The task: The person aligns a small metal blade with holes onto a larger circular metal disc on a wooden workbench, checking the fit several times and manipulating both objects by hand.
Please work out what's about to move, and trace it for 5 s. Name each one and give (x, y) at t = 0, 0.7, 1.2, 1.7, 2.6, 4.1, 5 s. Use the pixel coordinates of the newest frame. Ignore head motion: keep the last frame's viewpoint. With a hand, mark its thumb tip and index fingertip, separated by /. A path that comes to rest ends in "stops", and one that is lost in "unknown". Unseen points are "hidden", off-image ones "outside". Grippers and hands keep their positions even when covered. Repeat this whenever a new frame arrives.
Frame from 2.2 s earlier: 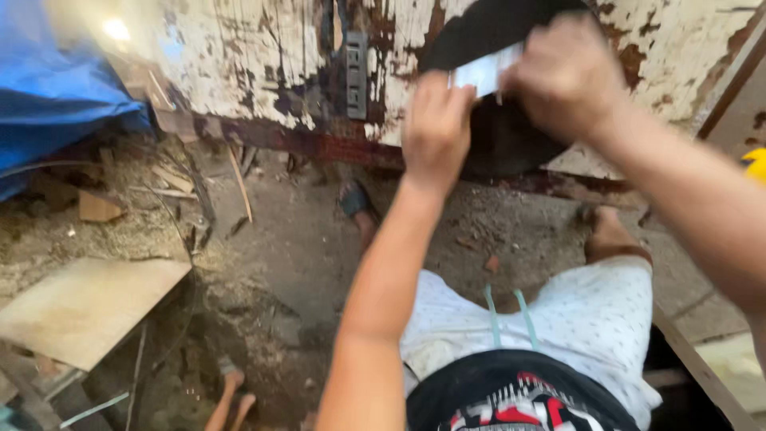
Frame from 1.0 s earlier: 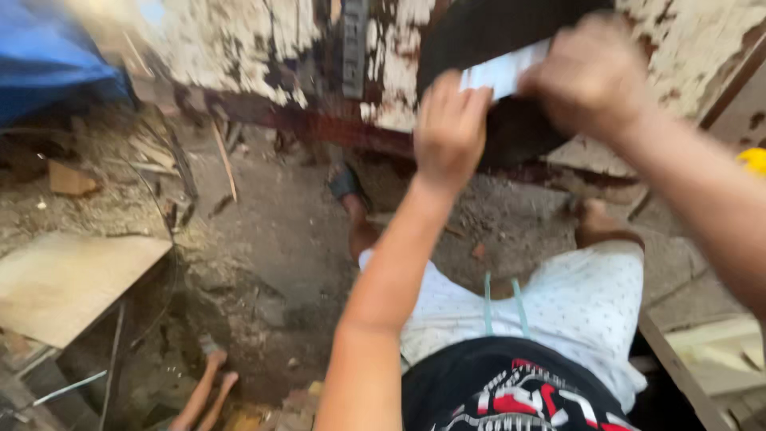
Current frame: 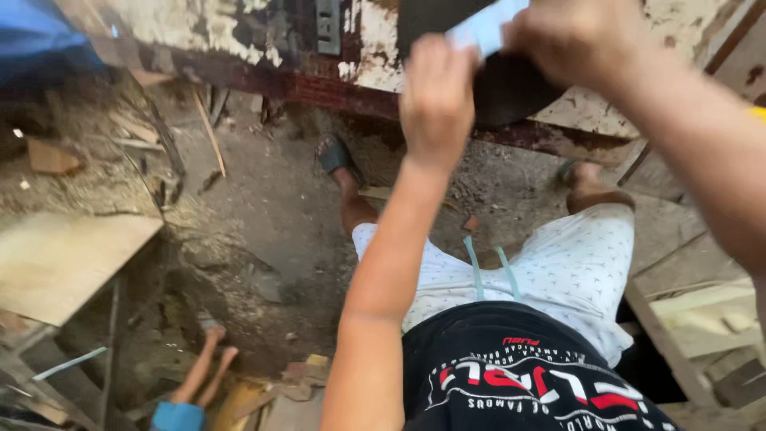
small metal blade with holes: (487, 28) (492, 67) (482, 16) (465, 219) (536, 291) (474, 39) (471, 37)
left hand: (473, 60)/(464, 56) (484, 81)/(475, 79) (461, 58)/(455, 49) (474, 228)/(469, 214) (489, 311)/(493, 283) (483, 54)/(478, 9) (474, 63)/(472, 11)
right hand: (520, 81)/(527, 86) (512, 57)/(517, 49) (515, 22)/(519, 23) (536, 276)/(544, 226) (586, 302)/(580, 291) (584, 57)/(597, 19) (578, 63)/(589, 28)

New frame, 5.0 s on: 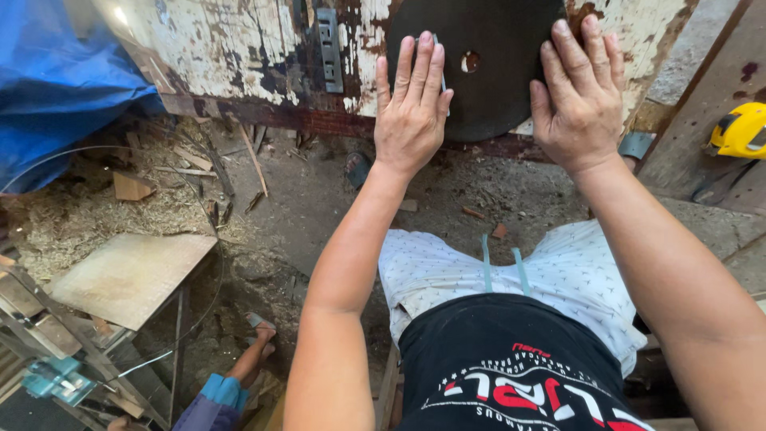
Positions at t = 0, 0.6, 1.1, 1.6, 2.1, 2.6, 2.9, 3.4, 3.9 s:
small metal blade with holes: (439, 69) hidden hidden hidden (477, 83) (493, 99) (494, 100) (476, 74) (455, 45)
left hand: (446, 91)/(436, 47) (453, 46)/(453, 2) (447, 19)/outside (433, 82)/(427, 40) (464, 83)/(432, 54) (476, 136)/(476, 95) (476, 143)/(478, 101) (477, 105)/(473, 60) (469, 99)/(451, 57)
right hand: (543, 84)/(548, 51) (528, 93)/(536, 62) (535, 113)/(542, 83) (550, 65)/(561, 34) (488, 137)/(490, 107) (491, 160)/(493, 112) (499, 152)/(499, 106) (500, 111)/(498, 69) (480, 91)/(457, 49)

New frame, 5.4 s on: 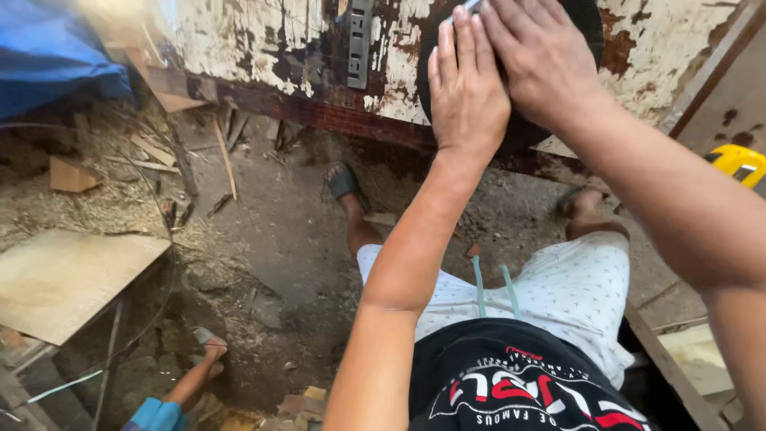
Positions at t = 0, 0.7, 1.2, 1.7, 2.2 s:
small metal blade with holes: (472, 7) (492, 9) (482, 6) (496, 40) (484, 80)
left hand: (484, 70)/(471, 24) (483, 86)/(475, 36) (488, 72)/(476, 22) (502, 100)/(494, 53) (486, 50)/outside
right hand: (501, 52)/(494, 12) (512, 62)/(494, 17) (505, 43)/outside (502, 64)/(512, 8) (495, 111)/(493, 63)

